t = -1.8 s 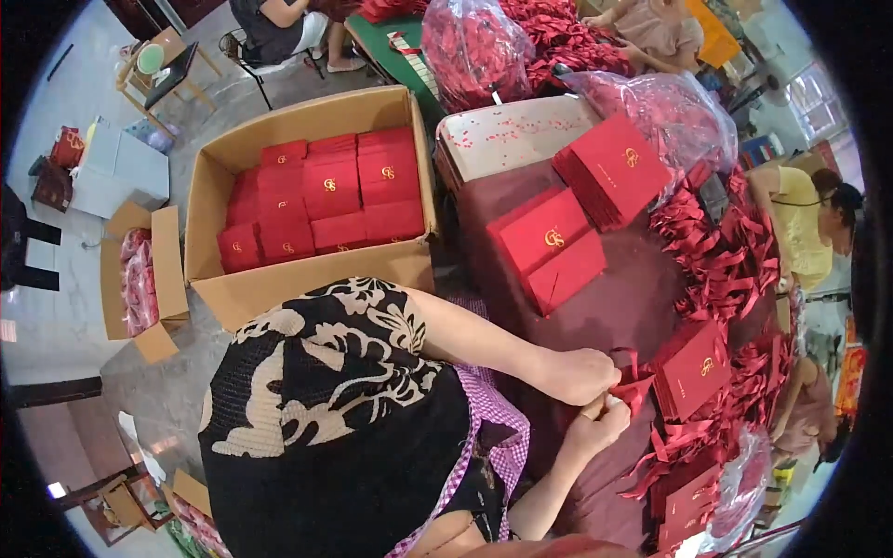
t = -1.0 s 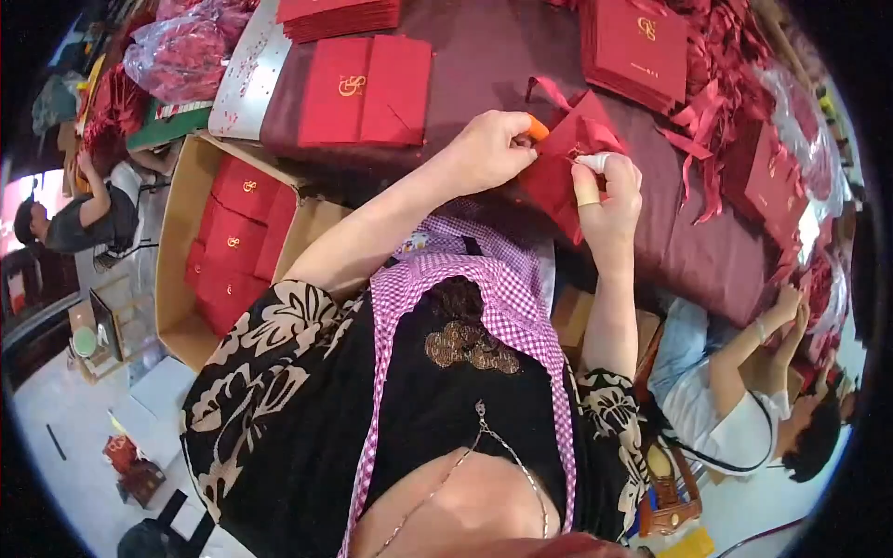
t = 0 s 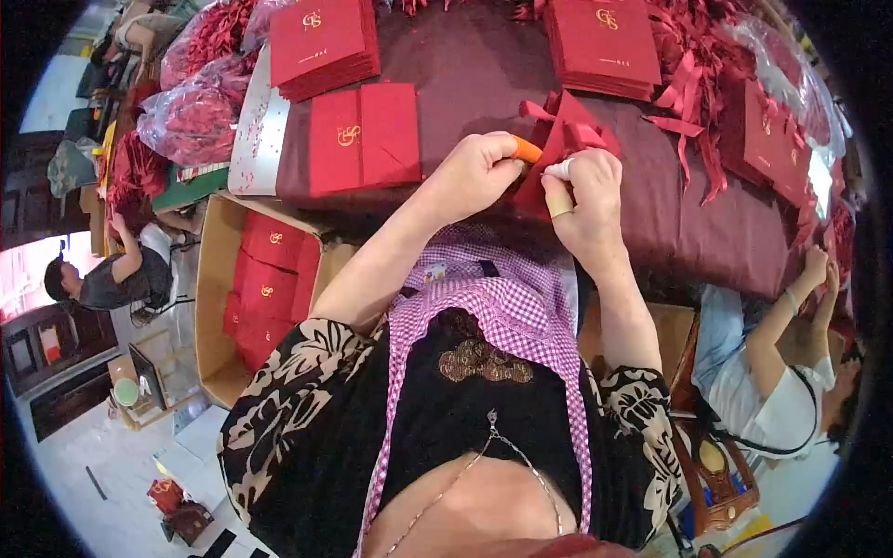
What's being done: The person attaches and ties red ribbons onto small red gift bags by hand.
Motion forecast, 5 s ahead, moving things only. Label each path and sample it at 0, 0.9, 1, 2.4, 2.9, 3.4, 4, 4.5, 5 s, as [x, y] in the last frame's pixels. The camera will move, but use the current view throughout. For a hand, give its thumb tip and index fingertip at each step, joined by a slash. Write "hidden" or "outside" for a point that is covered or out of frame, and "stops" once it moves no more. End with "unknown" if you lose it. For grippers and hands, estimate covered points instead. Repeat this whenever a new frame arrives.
red gift bag with gold logo: [564, 145] [541, 259] [545, 263] [530, 197] [533, 176] [537, 195] [536, 197] [544, 212] [538, 216]
red satin ribbon: [580, 133] [519, 192] [510, 187] [472, 114] [479, 103] [488, 113] [483, 114] [498, 121] [514, 113]
red satin ribbon: hidden hidden hidden [712, 167] [662, 152] [657, 169] [651, 167] [660, 160] [658, 165]
left hand: [522, 167]/[536, 154] [493, 165]/[499, 163] [477, 147]/[485, 144] [488, 144]/[491, 135] [502, 138]/[507, 126] [520, 155]/[523, 139] [521, 157]/[526, 141] [532, 163]/[542, 142] [532, 163]/[538, 149]
right hand: [550, 177]/[558, 175] [556, 229]/[569, 216] [558, 234]/[571, 219] [656, 133]/[659, 120] [597, 174]/[597, 161] [556, 159]/[561, 156] [552, 152]/[560, 152] [558, 154]/[566, 158] [557, 172]/[566, 171]

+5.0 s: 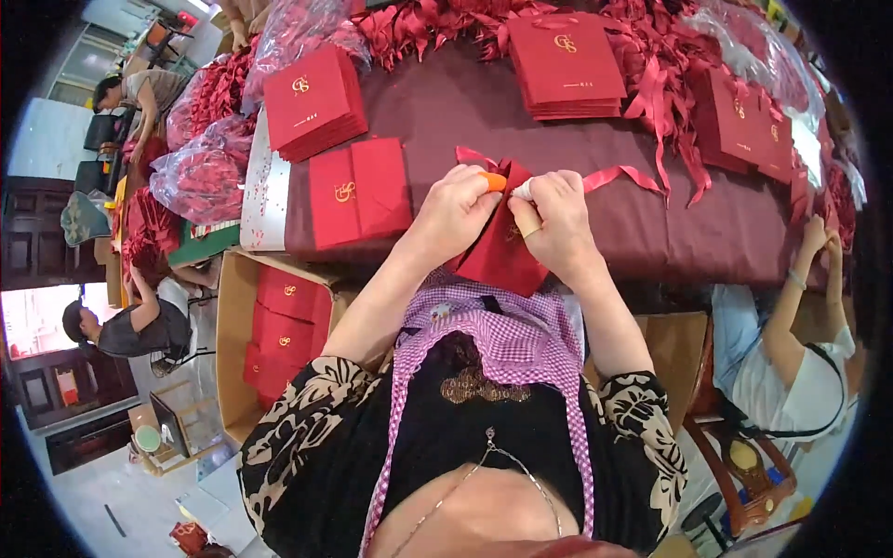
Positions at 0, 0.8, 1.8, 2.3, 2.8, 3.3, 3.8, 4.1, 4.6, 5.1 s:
red gift bag with gold logo: [505, 244] [510, 257] [519, 237] [533, 195] [538, 186] [538, 182] stops
red satin ribbon: [472, 156] [454, 226] [474, 171] [472, 158] [476, 156] [483, 154] [493, 151] [490, 151] stops
red satin ribbon: [610, 176] [494, 179] [544, 198] [535, 169] [534, 169] [537, 168] [542, 168] [538, 168] stops
left hand: [494, 198]/[498, 184] [428, 142]/[432, 138] [481, 205]/[467, 197] [481, 195]/[485, 182] [484, 201]/[491, 185] [489, 203]/[493, 185] [487, 204]/[494, 186] [489, 202]/[495, 187] [483, 199]/[487, 182] [486, 203]/[493, 186]
right hand: [517, 202]/[524, 199] [543, 201]/[544, 190] [590, 186]/[605, 188] [527, 218]/[529, 205] [514, 219]/[520, 212] [510, 215]/[517, 211] [508, 214]/[516, 213] [510, 214]/[513, 213] [524, 207]/[529, 200] [512, 207]/[519, 204]

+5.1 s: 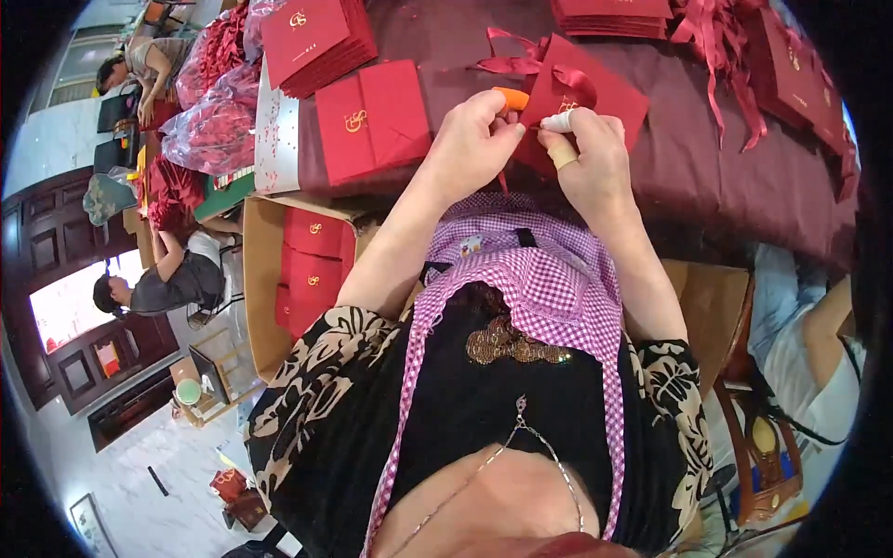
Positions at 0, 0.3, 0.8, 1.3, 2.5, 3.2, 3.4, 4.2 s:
red gift bag with gold logo: [578, 100] [582, 101] [589, 102] [592, 108] [573, 218] [573, 196] [562, 192] [534, 185]
red satin ribbon: [511, 64] [508, 64] [510, 66] [524, 62] [567, 119] [575, 101] [560, 92] [528, 87]
red satin ribbon: [575, 82] [574, 83] [577, 81] [588, 96] [523, 168] [546, 118] [529, 113] [511, 128]
left hand: [516, 128]/[524, 109] [518, 124]/[523, 107] [518, 123]/[530, 104] [539, 135]/[556, 111] [480, 101]/[483, 76] [459, 92]/[462, 76] [527, 132]/[512, 89] [495, 104]/[511, 84]
right hand: [546, 133]/[555, 129] [539, 135]/[545, 134] [550, 134]/[554, 128] [557, 149]/[560, 143] [585, 177]/[589, 178] [577, 143]/[589, 146] [555, 133]/[562, 132] [616, 212]/[560, 193]

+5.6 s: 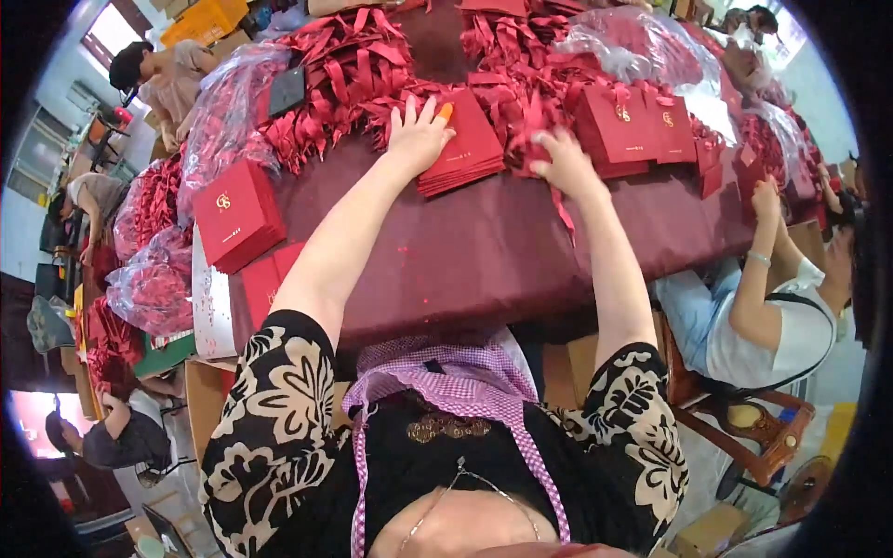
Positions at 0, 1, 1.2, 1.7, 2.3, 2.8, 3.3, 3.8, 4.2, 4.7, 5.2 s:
red gift bag with gold logo: [266, 280] [266, 280] [266, 280] [300, 296] [348, 275] [385, 282] [398, 288] [398, 295] [405, 310] [406, 290] [416, 288]
red satin ribbon: hidden hidden hidden [491, 232] [494, 229] [501, 228] [494, 234] [493, 235] [493, 235] [498, 219] [499, 216]
bunch of red ribbons: [537, 128] [558, 182] [529, 184] [542, 181] stops
left hand: [450, 135]/[443, 112] [380, 161]/[372, 136] [248, 255]/[242, 251] [275, 287]/[255, 292] [326, 246]/[307, 245] [363, 248]/[357, 241] [378, 252]/[373, 245] [382, 255]/[374, 249] [383, 258]/[378, 250] [380, 254]/[385, 241] [388, 244]/[386, 230]
right hand: [536, 164]/[538, 137] [550, 253]/[549, 228] [509, 247]/[508, 221] [507, 228]/[504, 212] [512, 271]/[505, 265] [433, 251]/[434, 238] [407, 250]/[410, 243] [404, 248]/[408, 244] [402, 249]/[405, 249] [408, 240]/[408, 235] [409, 245]/[407, 235]

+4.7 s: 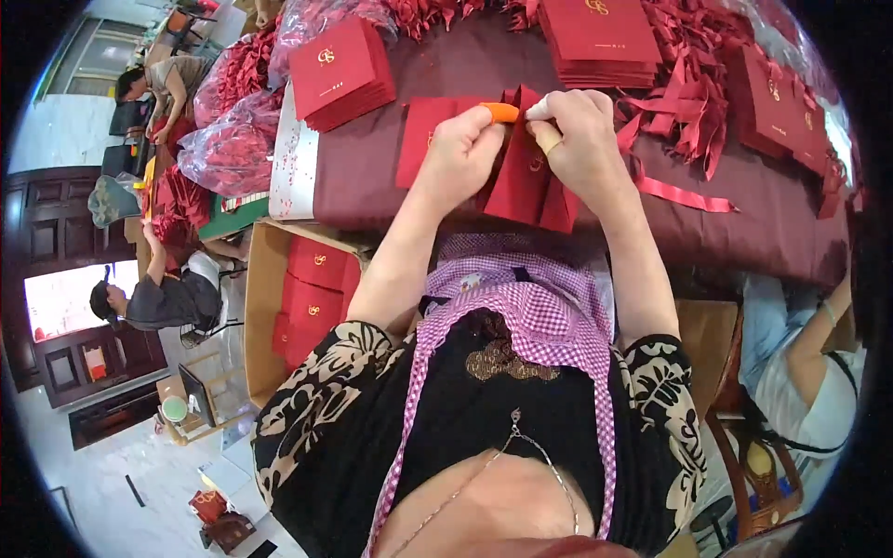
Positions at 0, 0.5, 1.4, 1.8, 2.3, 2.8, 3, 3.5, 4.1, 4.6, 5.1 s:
red gift bag with gold logo: [530, 170] [540, 172] [544, 177] [541, 168] [520, 150] [520, 150] [520, 150] [532, 159] [536, 159] [532, 158] [536, 145]
red satin ribbon: [628, 137] [629, 133] [491, 99] [503, 113] [594, 139] [583, 136] [583, 136] [583, 136] [594, 140] [642, 147] [602, 109]
red satin ribbon: [678, 195] [678, 195] [678, 195] [678, 195] [678, 195] [714, 214] [703, 229] hidden hidden hidden hidden
left hand: [502, 130]/[510, 119] [513, 122]/[513, 107] [427, 87]/[438, 85] [504, 150]/[487, 139] [586, 192]/[575, 168] [613, 186]/[604, 174] [628, 177]/[617, 161] [472, 138]/[450, 136] [493, 149]/[472, 140] [487, 139]/[478, 135] [491, 135]/[483, 136]
right hand: [537, 122]/[539, 116] [537, 128]/[538, 116] [546, 106]/[544, 101] [553, 91]/[547, 78] [632, 49]/[628, 35] [638, 179]/[645, 147] [650, 184]/[653, 166] [725, 88]/[731, 57] [624, 111]/[632, 113] [622, 168]/[631, 168] [677, 127]/[685, 116]

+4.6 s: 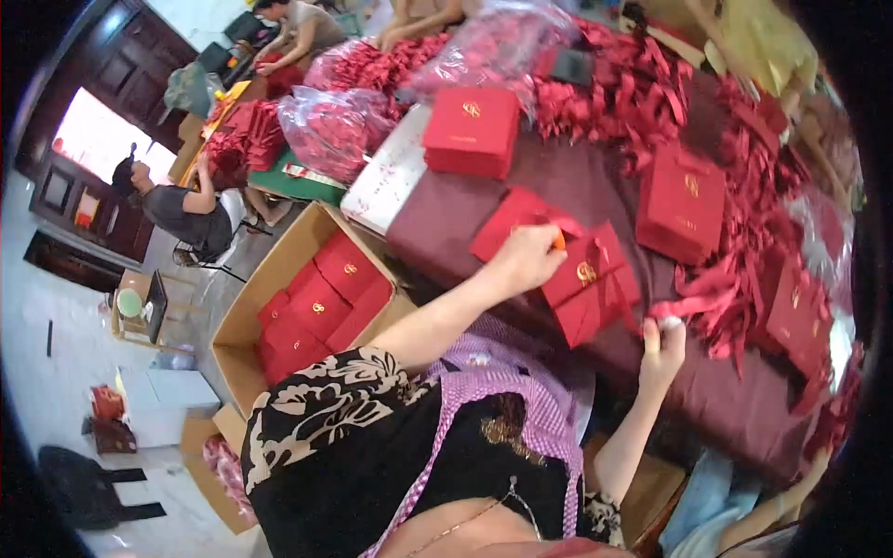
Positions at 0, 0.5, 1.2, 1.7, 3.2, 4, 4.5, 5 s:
red satin ribbon: [673, 308] [661, 268] [648, 253] [628, 256] [600, 248] [600, 259] stops
left hand: [561, 251]/[554, 244] [567, 249]/[559, 247] [572, 258]/[567, 252] [568, 258]/[563, 252] [560, 258]/[561, 251] [543, 271]/[557, 258] [541, 277]/[559, 256] [542, 279]/[559, 259]
right hand: [650, 319]/[657, 322] [708, 303]/[718, 296] [703, 259]/[710, 262] [665, 268]/[669, 263] [595, 285]/[598, 277] [575, 292]/[581, 284] [568, 291]/[577, 287] [565, 292]/[572, 290]

